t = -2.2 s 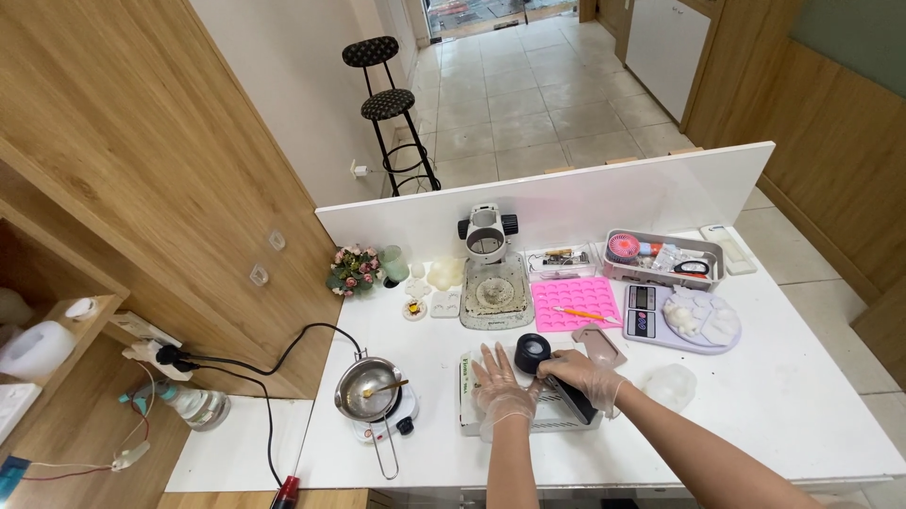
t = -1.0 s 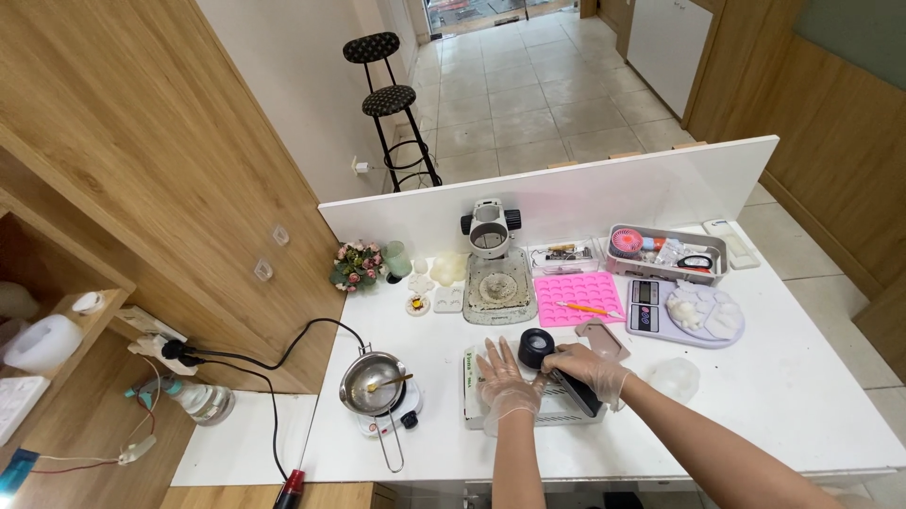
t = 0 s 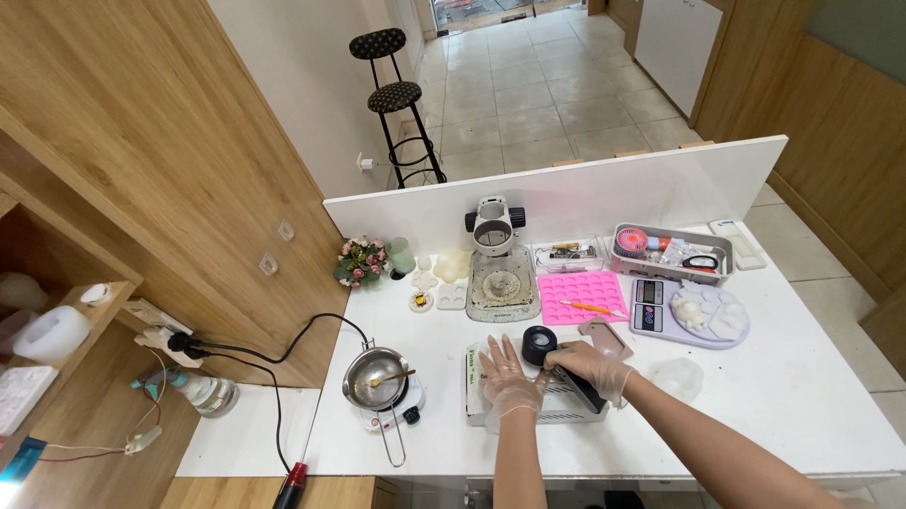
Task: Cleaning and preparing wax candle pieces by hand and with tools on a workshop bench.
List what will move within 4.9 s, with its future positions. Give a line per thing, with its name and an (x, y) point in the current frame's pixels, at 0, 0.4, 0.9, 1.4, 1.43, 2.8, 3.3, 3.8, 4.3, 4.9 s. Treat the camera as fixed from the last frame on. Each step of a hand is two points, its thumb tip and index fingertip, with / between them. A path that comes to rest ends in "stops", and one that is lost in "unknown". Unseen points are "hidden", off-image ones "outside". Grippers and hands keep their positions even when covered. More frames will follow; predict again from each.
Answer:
black handheld fan: (558, 365) (556, 362) (556, 366) (556, 364) (558, 365) (558, 367) (564, 367) (592, 371) (623, 374) (657, 350)
left hand: (549, 375)/(503, 338) (549, 374)/(503, 338) (548, 375)/(502, 339) (548, 378)/(503, 341) (548, 378)/(503, 341) (569, 400)/(533, 362) (567, 407)/(534, 365) (568, 404)/(539, 366) (625, 415)/(666, 444) (673, 381)/(693, 410)
right hand: (546, 362)/(545, 370) (545, 362)/(546, 367) (544, 364)/(548, 364) (546, 364)/(548, 367) (546, 365)/(548, 368) (546, 364)/(545, 366) (552, 362)/(549, 367) (589, 357)/(583, 370) (626, 365)/(596, 371) (653, 348)/(647, 356)

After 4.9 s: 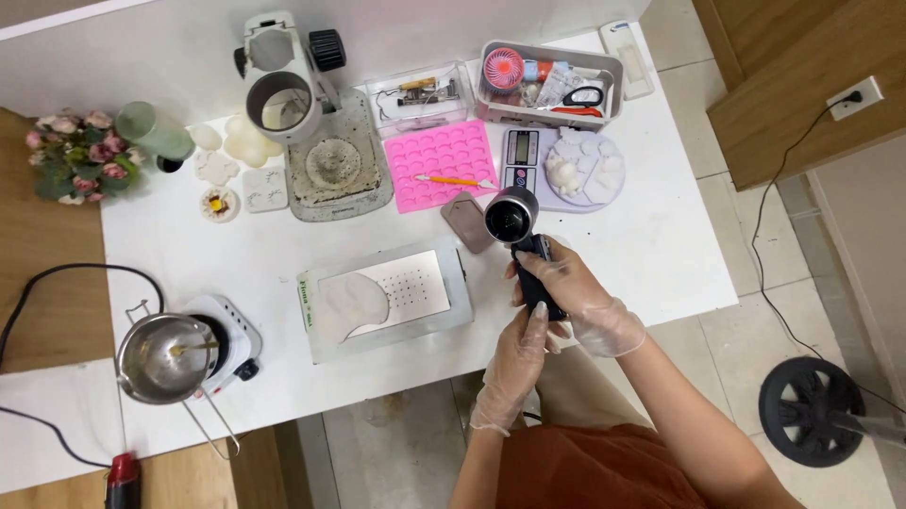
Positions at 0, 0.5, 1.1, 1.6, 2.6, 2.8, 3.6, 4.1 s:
black handheld fan: (527, 254) (579, 212) (574, 220) (557, 240) (492, 319) (494, 296) stops
translucent white silicone mold: (351, 304) (351, 304) (351, 304) (351, 304) (351, 322) (370, 314) (357, 306) (351, 293)
left hand: (542, 307)/(561, 323) (528, 292)/(553, 309) (538, 309)/(560, 317) (500, 317)/(528, 320) (353, 332)/(300, 309) (343, 324)/(328, 313) (362, 311)/(356, 295) (361, 298)/(353, 278)
right hand: (522, 255)/(515, 259) (577, 211)/(566, 214) (571, 216)/(565, 226) (554, 235)/(550, 247) (485, 317)/(517, 327) (440, 312)/(448, 299) (381, 315)/(370, 279) (385, 299)/(379, 259)

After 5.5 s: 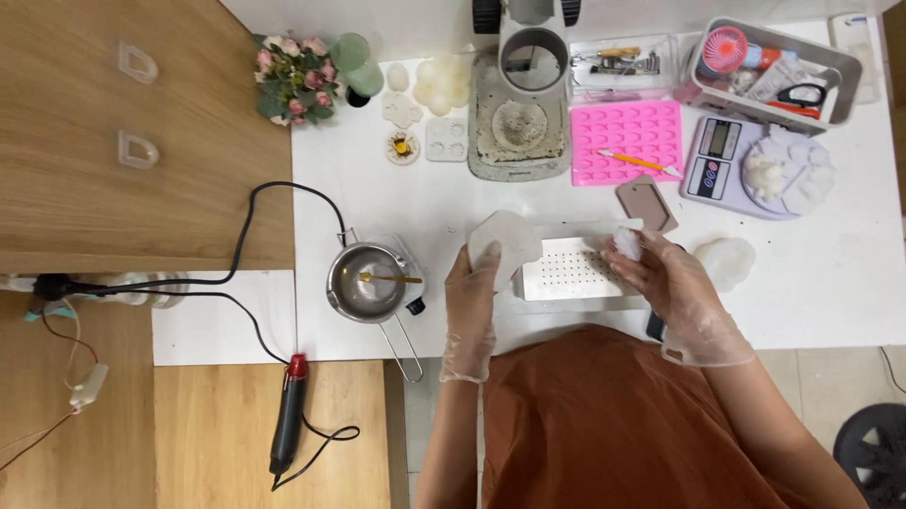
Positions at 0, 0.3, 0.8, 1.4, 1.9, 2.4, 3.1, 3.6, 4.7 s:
translucent white silicone mold: (505, 242) (383, 178) (352, 123) (362, 139) stops
small white wax piece: (627, 242) (620, 252) (628, 276) (612, 267) (590, 248) (630, 261) (637, 256) (632, 251) (655, 231)
left hand: (494, 245)/(492, 230) (375, 174)/(367, 162) (344, 130)/(345, 129) (366, 146)/(342, 161) (476, 160)/(491, 148) (626, 254)/(622, 251) (626, 252)/(622, 248) (619, 244)/(614, 241) (648, 229)/(643, 229)
right hand: (653, 236)/(629, 235) (649, 244)/(624, 242) (654, 272)/(635, 272) (637, 258)/(614, 264) (635, 245)/(597, 237) (703, 255)/(636, 238) (725, 266)/(693, 261) (701, 251)/(669, 254) (664, 228)/(652, 238)

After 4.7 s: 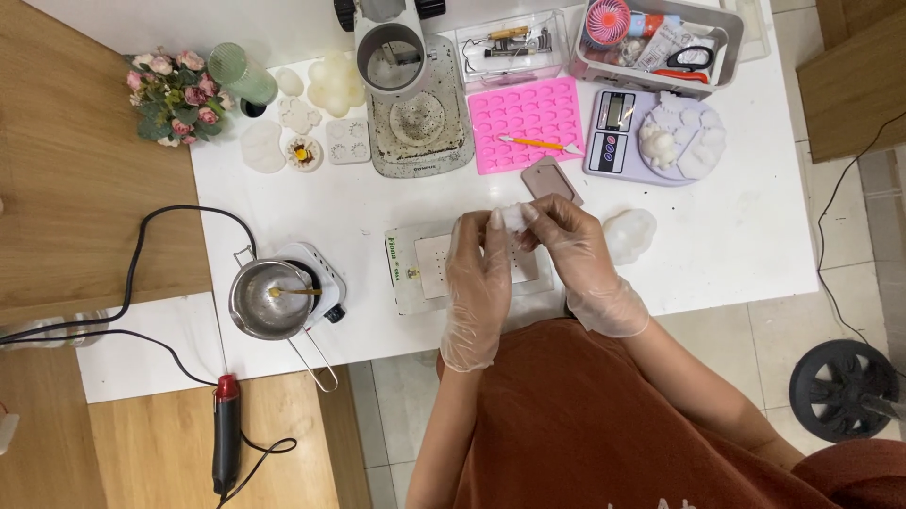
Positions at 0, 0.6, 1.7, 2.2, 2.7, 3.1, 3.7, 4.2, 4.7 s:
right hand: (527, 213)/(519, 223) (518, 216)/(514, 222) (514, 217)/(507, 212) (513, 238)/(513, 217) (516, 229)/(517, 219) (516, 228)/(520, 218) (517, 227)/(518, 208) (520, 222)/(517, 211) (529, 215)/(517, 205)

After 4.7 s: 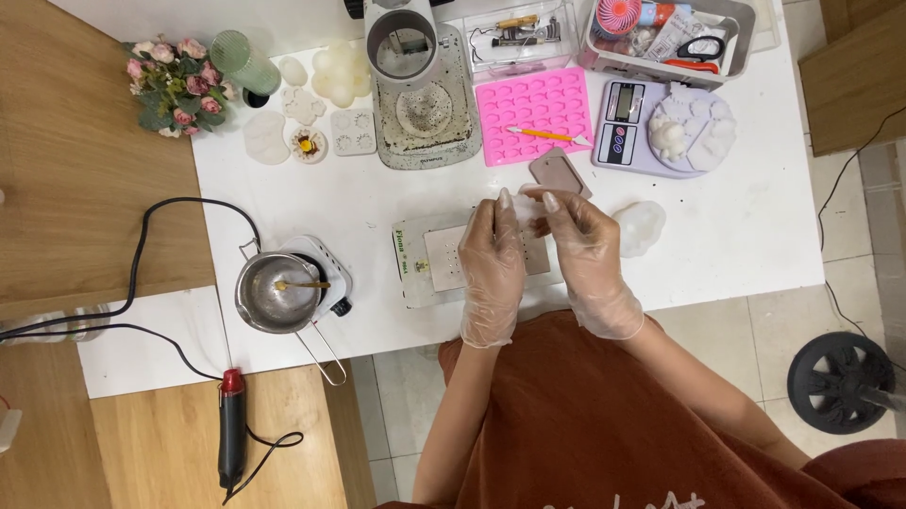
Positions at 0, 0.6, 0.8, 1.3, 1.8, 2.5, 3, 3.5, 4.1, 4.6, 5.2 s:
small white wax piece: (525, 208) (522, 208) (519, 208) (518, 210) (519, 208) (533, 230) (529, 224) (520, 223) (519, 210) (489, 214) (455, 223)
left hand: (508, 202)/(511, 218) (506, 203)/(510, 220) (506, 204)/(513, 227) (498, 201)/(505, 227) (497, 202)/(504, 220) (503, 202)/(525, 228) (505, 203)/(513, 233) (505, 204)/(504, 228) (508, 196)/(503, 216) (475, 204)/(476, 226) (440, 221)/(448, 243)
right hand: (543, 205)/(530, 195) (537, 209)/(528, 197) (528, 212)/(524, 206) (539, 206)/(521, 207) (530, 228)/(530, 210) (545, 237)/(553, 217) (534, 235)/(532, 218) (529, 235)/(529, 224) (525, 219)/(521, 214) (500, 217)/(497, 222) (465, 226)/(468, 233)

